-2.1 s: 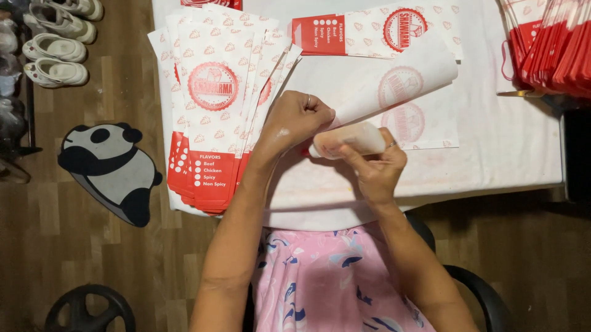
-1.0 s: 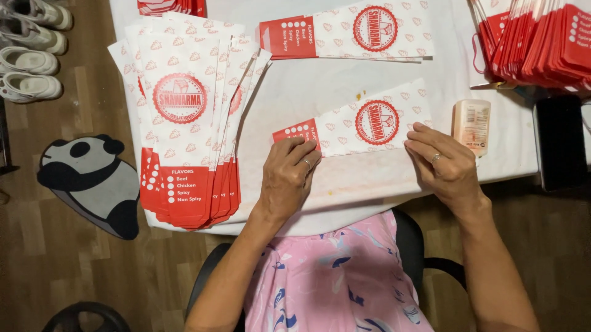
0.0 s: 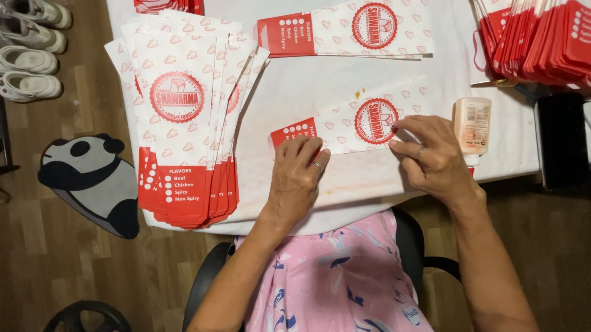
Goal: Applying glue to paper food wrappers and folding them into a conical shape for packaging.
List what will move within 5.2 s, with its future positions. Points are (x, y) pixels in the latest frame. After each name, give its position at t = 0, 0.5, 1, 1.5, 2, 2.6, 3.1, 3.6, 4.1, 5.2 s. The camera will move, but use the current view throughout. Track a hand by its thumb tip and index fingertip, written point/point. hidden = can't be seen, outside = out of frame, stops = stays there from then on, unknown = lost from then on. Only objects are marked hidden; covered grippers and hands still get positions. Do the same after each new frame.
glue bottle with red tip: (472, 127) (472, 127) (472, 127) (472, 127) (472, 127) (472, 127) (472, 127) (472, 127) (472, 127) (524, 140)
red and white shawarma wrapper: (356, 125) (353, 127) (358, 124) (351, 125) (351, 126) (351, 127) (353, 125) (371, 174) (186, 121) (182, 126)
red and white shawarma wrapper: (349, 30) (349, 30) (349, 30) (349, 30) (349, 30) (349, 30) (349, 30) (349, 31) (357, 109) (363, 115)
left hand: (326, 156)/(327, 154) (335, 144)/(326, 119) (352, 133)/(347, 104) (279, 158)/(264, 133) (318, 157)/(308, 130) (344, 202)/(316, 143) (356, 190)/(335, 127) (315, 209)/(320, 183) (158, 172)/(129, 145) (321, 136)/(309, 142)
right hand: (404, 147)/(394, 150) (364, 148)/(369, 103) (364, 152)/(400, 83) (365, 152)/(403, 81) (385, 126)/(414, 78) (385, 181)/(428, 124) (388, 145)/(404, 113) (405, 68)/(401, 28) (422, 131)/(400, 120) (526, 143)/(544, 133)

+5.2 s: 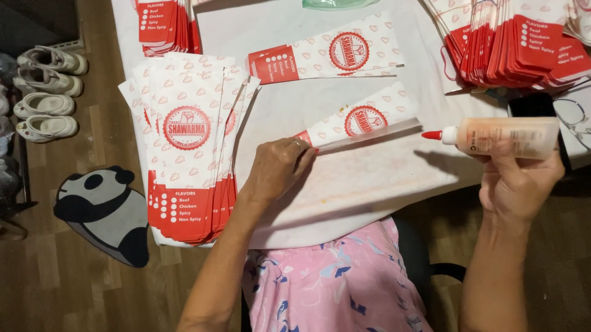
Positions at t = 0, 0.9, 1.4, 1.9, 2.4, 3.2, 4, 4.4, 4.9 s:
glue bottle with red tip: (499, 137) (431, 139) (476, 132) (385, 146) (315, 158) (451, 121) stops
left hand: (312, 149)/(302, 155) (306, 142)/(300, 148) (305, 141)/(299, 148) (303, 135)/(300, 141) (299, 133)/(298, 139) (304, 153)/(304, 152) (303, 156)/(304, 156) (307, 153)/(316, 146) (332, 145)/(322, 147)
right hand: (499, 139)/(514, 130) (422, 142)/(455, 136) (472, 128)/(505, 133) (383, 147)/(408, 140) (313, 164)/(331, 153) (406, 135)/(408, 134) (390, 148)/(387, 149) (379, 159)/(379, 151) (348, 146)/(363, 147)

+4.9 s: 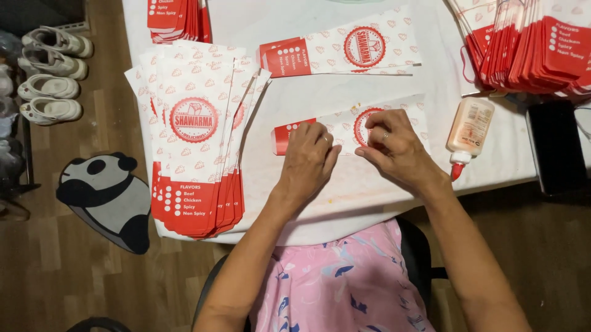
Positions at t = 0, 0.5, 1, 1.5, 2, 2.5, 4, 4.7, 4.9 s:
glue bottle with red tip: (469, 130) (469, 130) (469, 130) (469, 130) (469, 130) (469, 130) (491, 139) (423, 127) (460, 121)
red and white shawarma wrapper: (349, 132) (349, 132) (348, 133) (346, 134) (352, 131) (346, 135) (192, 117) stops
red and white shawarma wrapper: (340, 51) (340, 51) (340, 51) (340, 51) (340, 51) (340, 51) (356, 112) (361, 110) (360, 108)
left hand: (342, 146)/(330, 147) (302, 143)/(294, 119) (299, 149)/(289, 125) (316, 147)/(314, 131) (320, 143)/(309, 118) (310, 145)/(303, 142) (332, 139)/(327, 121) (321, 122)/(316, 120) (316, 115)/(312, 123)
right hand: (358, 148)/(373, 149) (359, 148)/(387, 102) (360, 151)/(388, 101) (344, 163)/(383, 108) (338, 197)/(369, 141) (395, 124)/(415, 98) (476, 156)/(492, 140) (402, 135)/(433, 133) (442, 121)/(474, 118)

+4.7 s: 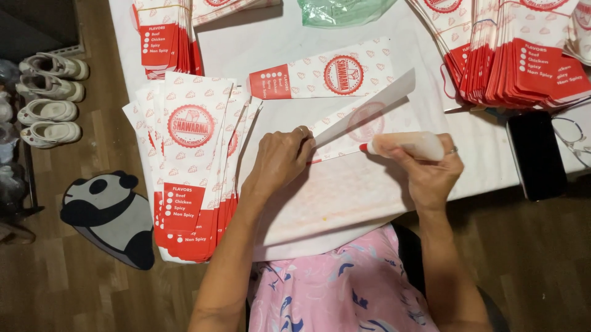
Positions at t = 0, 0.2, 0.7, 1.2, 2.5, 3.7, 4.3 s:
glue bottle with red tip: (406, 146) (441, 138) (471, 131) (484, 131) (452, 130) (456, 141) (463, 143)
left hand: (311, 142)/(307, 140) (306, 136)/(303, 143) (304, 134)/(300, 143) (302, 132)/(295, 143) (305, 133)/(294, 144) (323, 146)/(320, 136) (324, 148)/(317, 134)
right hand: (390, 150)/(418, 147) (427, 134)/(456, 131) (459, 126)/(489, 131) (471, 128)/(527, 119) (442, 126)/(471, 123) (463, 142)/(488, 128) (387, 151)/(424, 119)

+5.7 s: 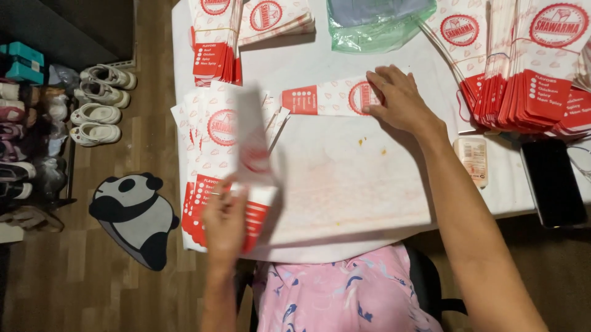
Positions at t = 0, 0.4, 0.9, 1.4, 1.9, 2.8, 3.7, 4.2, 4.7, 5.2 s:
glue bottle with red tip: (472, 160) (472, 160) (470, 159) (473, 171) (479, 161) (512, 165) (486, 160) stops
red and white shawarma wrapper: (253, 152) (225, 156) stops
red and white shawarma wrapper: (344, 98) (362, 168) (373, 169) (361, 164) (358, 160) (362, 160) stops
left hand: (247, 192)/(238, 179) (221, 179)/(207, 163) (362, 201)/(354, 183) (337, 190)/(334, 179) (329, 179)/(316, 185) (330, 169)/(322, 177) (330, 179)/(325, 178) (332, 180)/(325, 178) (332, 185)/(325, 183) (332, 183)/(326, 183)
right hand: (363, 110)/(367, 75) (387, 168)/(376, 133) (447, 172)/(489, 145) (468, 169)/(482, 159) (485, 164)/(509, 155) (515, 159)/(534, 164) (416, 166)/(419, 165) (422, 163)/(434, 146) (441, 163)/(448, 156) (435, 170)/(424, 166)

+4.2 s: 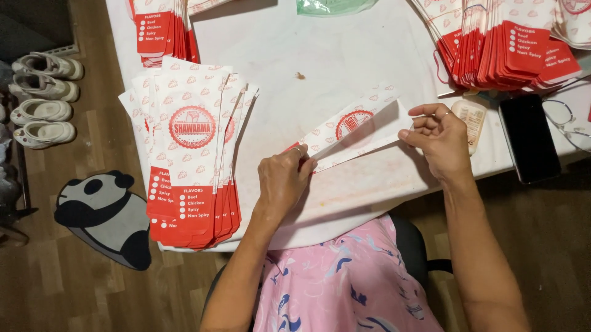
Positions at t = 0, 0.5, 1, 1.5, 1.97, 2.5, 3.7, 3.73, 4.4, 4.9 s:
glue bottle with red tip: (470, 124) (470, 124) (470, 124) (470, 129) (446, 129) (453, 131) (317, 170) (314, 172) (462, 138) (466, 154)
left hand: (313, 161)/(306, 159) (313, 165)/(305, 165) (313, 164)/(307, 164) (310, 152)/(302, 159) (309, 154)/(302, 162) (309, 155)/(300, 163) (298, 144)/(296, 149) (298, 144)/(296, 149) (323, 178)/(313, 169) (330, 187)/(323, 165)
right hand: (404, 133)/(415, 114) (422, 131)/(430, 124) (418, 139)/(406, 136) (450, 136)/(467, 118) (434, 129)/(464, 124) (443, 128)/(472, 124) (312, 174)/(329, 164) (309, 175)/(327, 164) (462, 132)/(489, 119) (353, 180)/(367, 138)

